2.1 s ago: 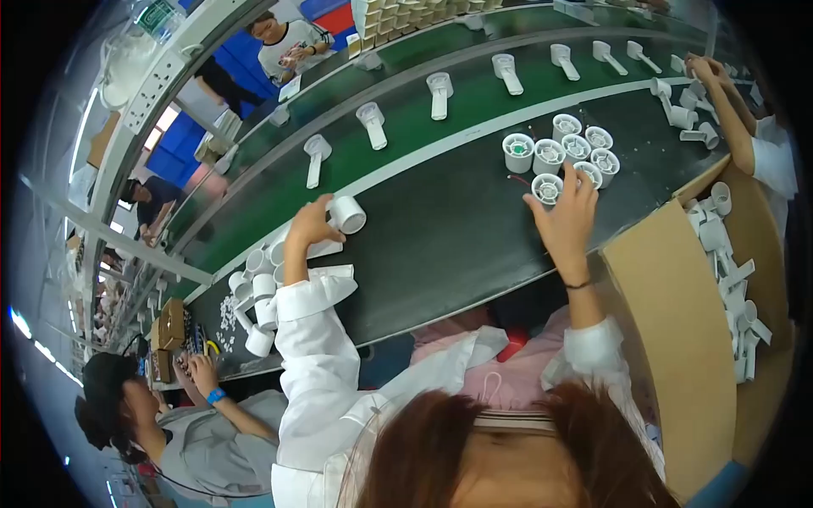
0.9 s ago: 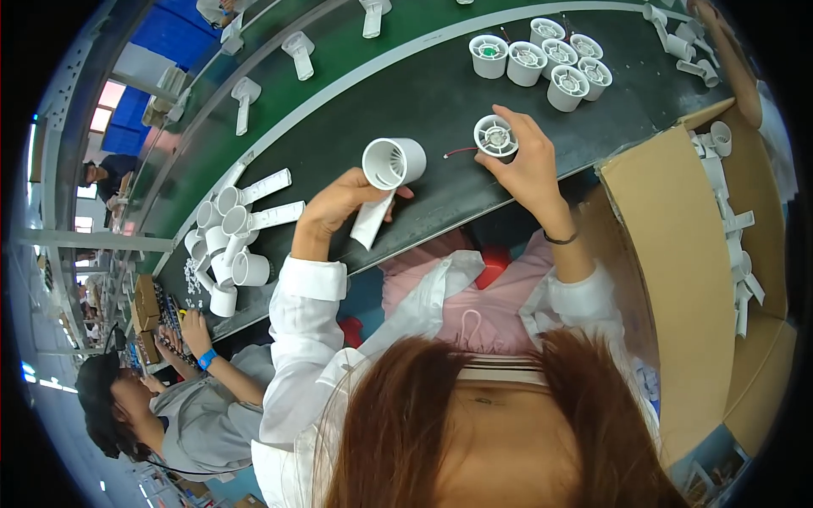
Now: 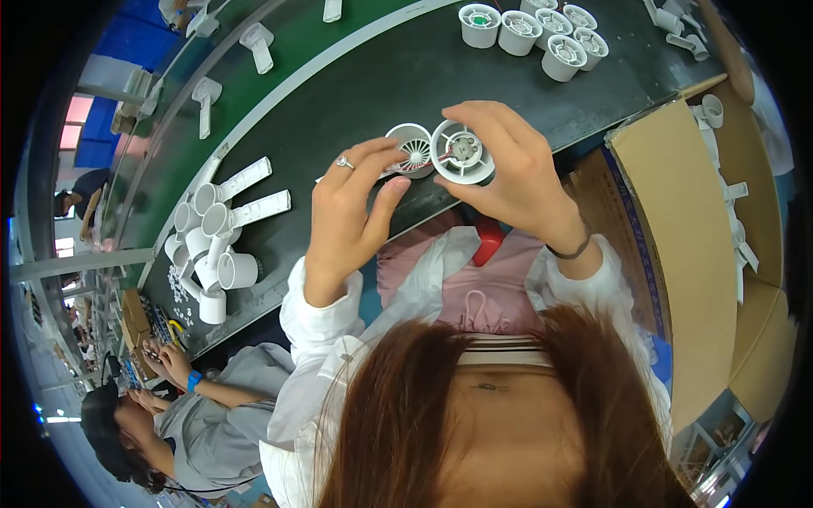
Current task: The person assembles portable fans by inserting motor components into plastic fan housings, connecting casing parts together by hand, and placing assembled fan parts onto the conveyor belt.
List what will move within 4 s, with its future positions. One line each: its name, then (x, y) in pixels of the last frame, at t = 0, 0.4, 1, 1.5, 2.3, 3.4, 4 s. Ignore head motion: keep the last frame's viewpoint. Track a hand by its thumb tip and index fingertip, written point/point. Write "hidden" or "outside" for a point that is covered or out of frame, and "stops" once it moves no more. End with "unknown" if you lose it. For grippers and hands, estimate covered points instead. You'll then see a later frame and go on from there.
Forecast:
white fan housing with handle: (399, 154) (399, 154) (399, 154) (394, 160) (408, 162) (419, 168) (414, 169)
round white motor insert: (462, 151) (442, 173) (438, 168) (439, 123) (435, 140) (402, 130) (417, 137)
left hand: (400, 182)/(401, 156) (376, 190)/(398, 208) (367, 200)/(389, 230) (386, 182)/(362, 153) (407, 189)/(392, 173) (410, 171)/(408, 165) (408, 170)/(404, 165)
right hand: (446, 172)/(450, 113) (426, 193)/(426, 139) (422, 205)/(428, 172) (441, 144)/(437, 130) (401, 134)/(421, 110) (412, 156)/(411, 131) (433, 156)/(430, 145)

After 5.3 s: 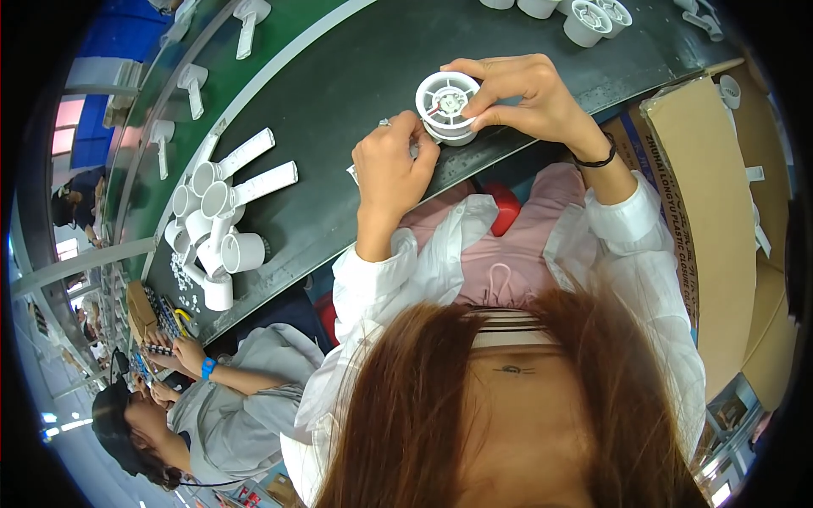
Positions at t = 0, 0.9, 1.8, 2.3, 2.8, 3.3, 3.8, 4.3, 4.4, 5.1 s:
white fan housing with handle: (428, 131) (429, 136) (439, 134) (431, 147) (250, 35) outside outside (166, 53) stops
round white motor insert: (448, 103) (453, 120) (458, 123) (448, 132) (250, 14) outside outside (167, 35) stops
left hand: (425, 135)/(421, 133) (420, 150)/(414, 145) (424, 165)/(426, 156) (409, 179)/(411, 169) (290, 58)/(294, 60) (301, 8)/(300, 13) (274, 4)/(264, 7) outside outside/(217, 2) (277, 221)/(258, 204)
right hand: (478, 127)/(472, 108) (473, 157)/(458, 115) (462, 149)/(436, 98) (457, 158)/(426, 106) unknown

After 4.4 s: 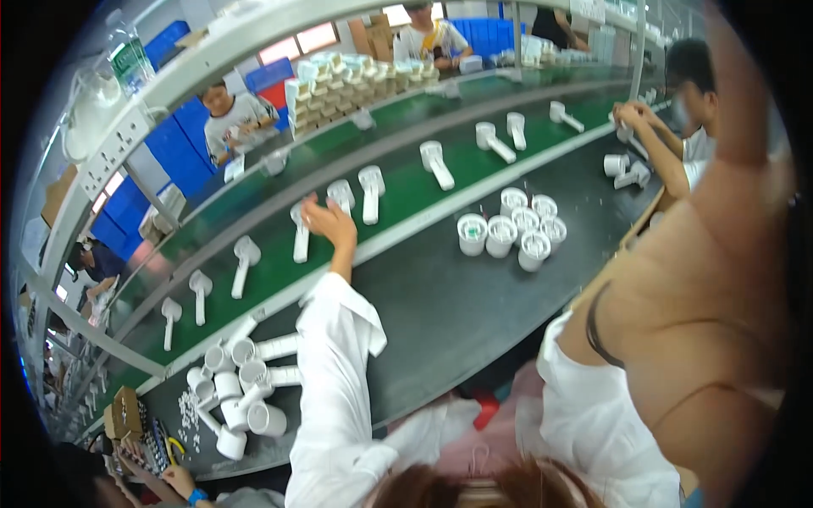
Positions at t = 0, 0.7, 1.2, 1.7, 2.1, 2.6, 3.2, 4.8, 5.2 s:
white fan housing with handle: (269, 376) (275, 373) (359, 354) (391, 342) (402, 354) (407, 349) (407, 349) (422, 336) (428, 336)
white motor insert with green center: (471, 232) (471, 232) (471, 232) (471, 232) (474, 237) (474, 309) (486, 329) (479, 293) (464, 282)
left hand: (331, 201)/(313, 195) (327, 388)/(316, 369) (384, 403)/(376, 404) (368, 379)/(362, 361) (363, 380)/(378, 369) (396, 387)/(406, 377) (494, 352)/(475, 318) (443, 343)/(436, 334) (432, 353)/(415, 333)
right hand: (623, 352)/(711, 177) (487, 304)/(486, 296) (491, 295)/(491, 284) (491, 245)/(489, 228) (487, 237)/(458, 214) (472, 329)/(460, 292) (514, 356)/(497, 312) (474, 321)/(467, 299) (459, 307)/(455, 287)

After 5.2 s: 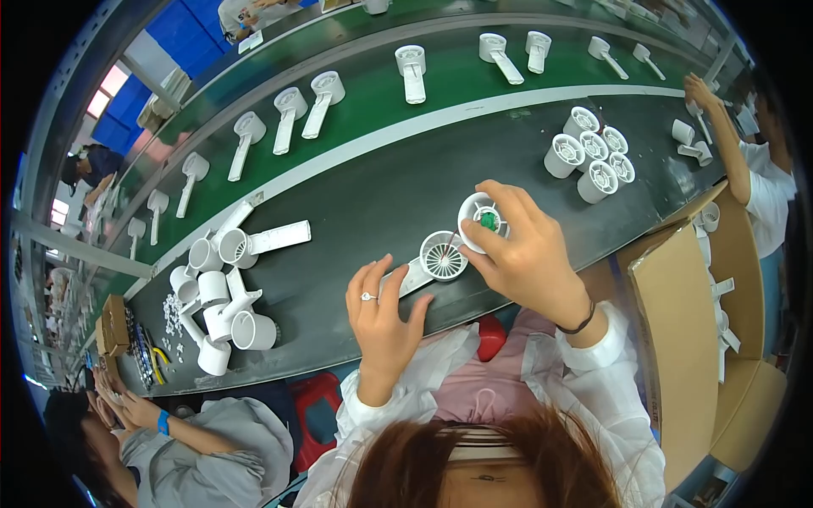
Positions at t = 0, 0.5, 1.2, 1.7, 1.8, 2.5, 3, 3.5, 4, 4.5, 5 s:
white fan housing with handle: (424, 267) (426, 264) (433, 275) (437, 271) (439, 270) (439, 267) (443, 269) (422, 240) (398, 84) (371, 66) (424, 77)
white motor insert with green center: (485, 222) (456, 235) (446, 240) (460, 242) (462, 240) (468, 249) (466, 256) (437, 221) (396, 70) (370, 58) (417, 65)
left hand: (422, 296)/(405, 271) (435, 283)/(423, 262) (434, 279)/(431, 273) (437, 272)/(433, 265) (438, 271)/(434, 264) (432, 275)/(430, 273) (406, 285)/(403, 284) (378, 258)/(374, 260) (394, 102)/(384, 96) (361, 77)/(352, 68) (376, 95)/(376, 79)
right hand: (470, 252)/(470, 228) (457, 262)/(455, 239) (453, 276)/(447, 244) (468, 265)/(468, 248) (467, 268)/(469, 250) (477, 282)/(475, 258) (485, 274)/(474, 264) (488, 263)/(476, 244) (497, 241)/(493, 227) (493, 240)/(491, 228) (553, 164)/(571, 136)

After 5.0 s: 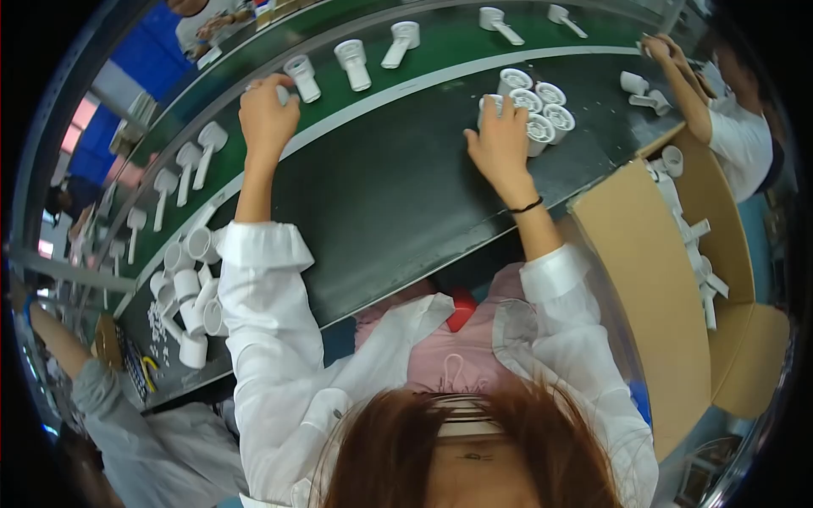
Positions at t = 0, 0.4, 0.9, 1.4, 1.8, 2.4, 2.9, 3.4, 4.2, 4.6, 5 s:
white fan housing with handle: (208, 243) (208, 243) (219, 234) (326, 208) (379, 247) (378, 232) (381, 241) (394, 235) (437, 218) (445, 208) (460, 203)
round white motor insert: (493, 110) (469, 128) (435, 164) (439, 189) (451, 198) (478, 224) (482, 234) (484, 235) (519, 224) (521, 219) (525, 214)
left hand: (286, 102)/(284, 87) (248, 258)/(246, 230) (247, 250)/(250, 210) (337, 277)/(340, 274) (339, 279)/(350, 268) (342, 257)/(358, 236) (347, 264)/(361, 243) (399, 258)/(381, 212) (449, 230)/(431, 198) (432, 212)/(455, 206) (432, 202)/(474, 206)
right hand: (471, 133)/(485, 101) (466, 141)/(463, 111) (426, 187)/(413, 146) (440, 211)/(421, 168) (447, 220)/(437, 170) (469, 247)/(470, 192) (470, 258)/(474, 202) (471, 261)/(475, 203) (507, 242)/(518, 194) (508, 234)/(519, 188) (513, 228)/(524, 187)

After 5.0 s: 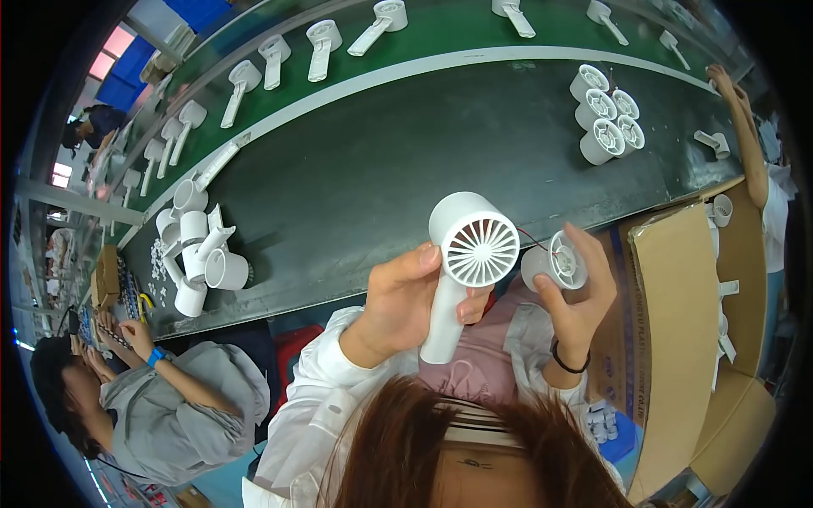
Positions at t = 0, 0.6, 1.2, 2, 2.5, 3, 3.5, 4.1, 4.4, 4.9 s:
white fan housing with handle: (465, 258) (465, 250) (429, 205) (456, 212) (461, 207) (463, 211) (477, 211) (482, 209) (484, 207) (485, 203)
round white motor insert: (556, 263) (556, 254) (554, 233) (494, 216) (491, 204) (491, 195) (484, 171) (511, 182) (520, 185) (522, 190)
left hand: (428, 243)/(489, 255) (449, 280)/(477, 203) (466, 229)/(443, 163) (463, 235)/(448, 174) (466, 226)/(460, 211) (459, 212)/(456, 210) (469, 208)/(463, 200) (478, 207)/(475, 198) (485, 206)/(480, 203) (482, 204)/(473, 204)
right hand: (535, 278)/(567, 228) (534, 270)/(564, 222) (535, 255)/(558, 198) (477, 208)/(490, 193) (473, 201)/(491, 189) (495, 209)/(496, 187) (488, 197)/(494, 178) (519, 210)/(532, 195) (527, 214)/(539, 199) (530, 219)/(542, 205)

